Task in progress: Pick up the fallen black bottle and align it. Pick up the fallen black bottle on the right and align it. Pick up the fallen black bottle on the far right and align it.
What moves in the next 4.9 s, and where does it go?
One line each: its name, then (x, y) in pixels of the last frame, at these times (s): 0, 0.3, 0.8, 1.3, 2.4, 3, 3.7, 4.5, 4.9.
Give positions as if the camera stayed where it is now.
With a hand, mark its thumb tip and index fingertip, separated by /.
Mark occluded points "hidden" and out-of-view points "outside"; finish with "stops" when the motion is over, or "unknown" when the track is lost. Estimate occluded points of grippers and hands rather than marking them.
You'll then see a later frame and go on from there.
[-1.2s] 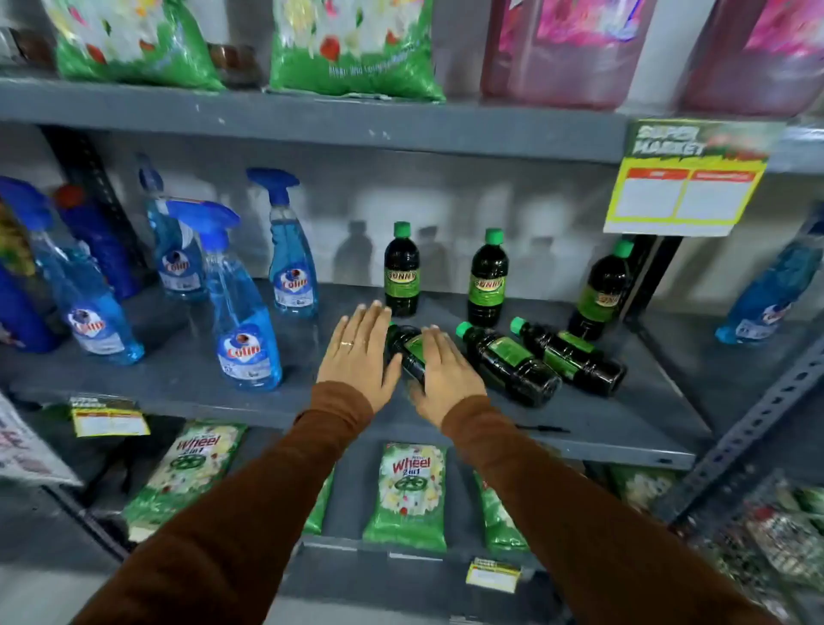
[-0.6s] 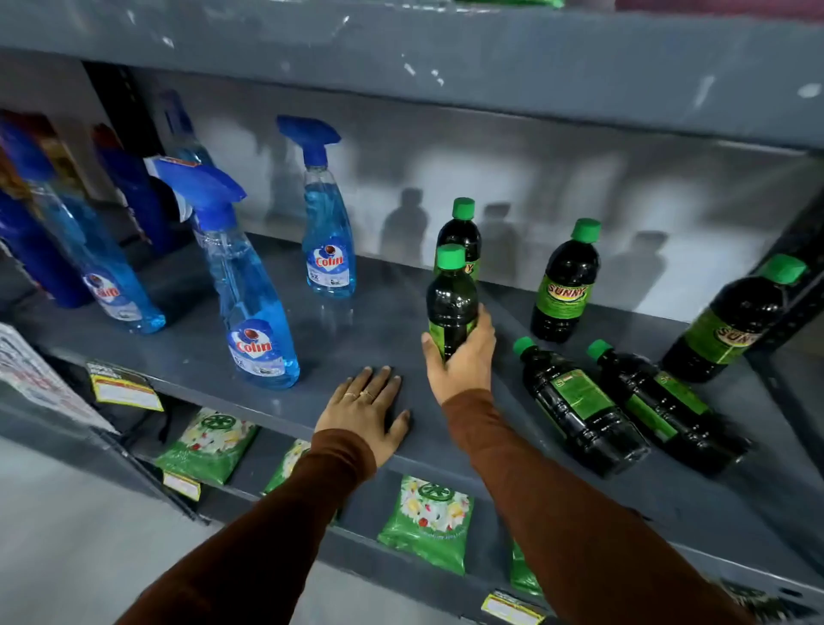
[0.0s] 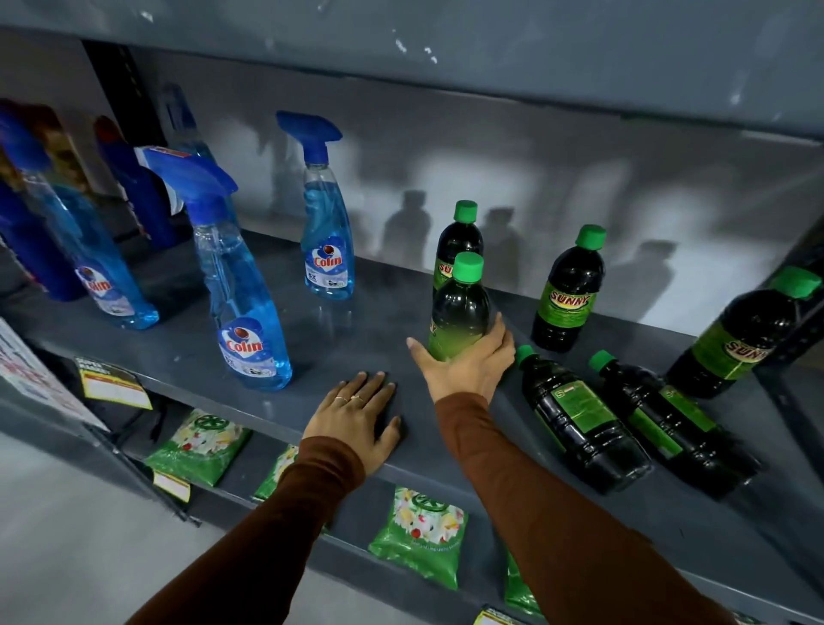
black bottle with green cap: (460, 316) (456, 320) (433, 344) (411, 396) stops
black bottle with green cap: (583, 419) (583, 419) (583, 419) (583, 419) (596, 391) (601, 386) (590, 429) (602, 454) (602, 454)
black bottle with green cap: (673, 425) (673, 425) (673, 425) (673, 425) (673, 425) (673, 425) (673, 425) (657, 420) (671, 381)
left hand: (397, 415)/(390, 373) (399, 417)/(391, 375) (396, 462)/(379, 402) (377, 482)/(377, 394) (389, 484)/(376, 392) (397, 481)/(377, 394) (396, 462)/(366, 399) (419, 494)/(367, 404) (406, 466)/(361, 401)
right hand: (412, 347)/(492, 321) (416, 362)/(487, 330) (406, 392)/(441, 357) (386, 449)/(429, 399) (543, 394)/(611, 386) (542, 416)/(634, 403) (534, 462)/(592, 431) (655, 464)/(707, 429) (665, 440)/(732, 427)

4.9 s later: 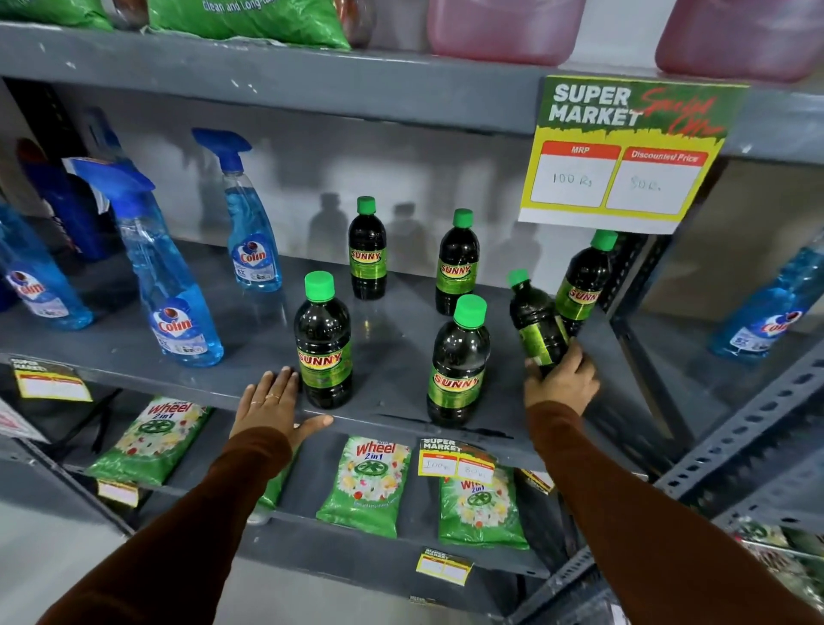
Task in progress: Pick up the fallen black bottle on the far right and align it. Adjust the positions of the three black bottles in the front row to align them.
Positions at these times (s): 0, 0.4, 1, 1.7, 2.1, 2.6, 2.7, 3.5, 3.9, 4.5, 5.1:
black bottle with green cap: (458, 363) (458, 363) (458, 363) (458, 363) (458, 363) (458, 363) (458, 363) (458, 363) (458, 364) (442, 359) (442, 359)
black bottle with green cap: (539, 326) (566, 336) (559, 345) (574, 349) (590, 383) (588, 396) (588, 396) (588, 396) (588, 396) (588, 396) (599, 390)
left hand: (332, 414)/(293, 369) (337, 418)/(294, 371) (339, 418)/(297, 369) (333, 416)/(300, 370) (332, 426)/(303, 376) (300, 360)/(311, 369) (292, 346)/(327, 358) (290, 390)/(302, 418) (396, 365)/(426, 382) (407, 398)/(411, 446) (542, 386)/(563, 398)
right hand: (529, 367)/(575, 351) (530, 375)/(574, 366) (513, 374)/(602, 365) (528, 388)/(597, 374) (543, 422)/(596, 405) (452, 450)/(478, 440) (390, 424)/(411, 406) (442, 402)/(430, 415) (496, 385)/(477, 386) (540, 423)/(505, 434) (631, 421)/(601, 410)

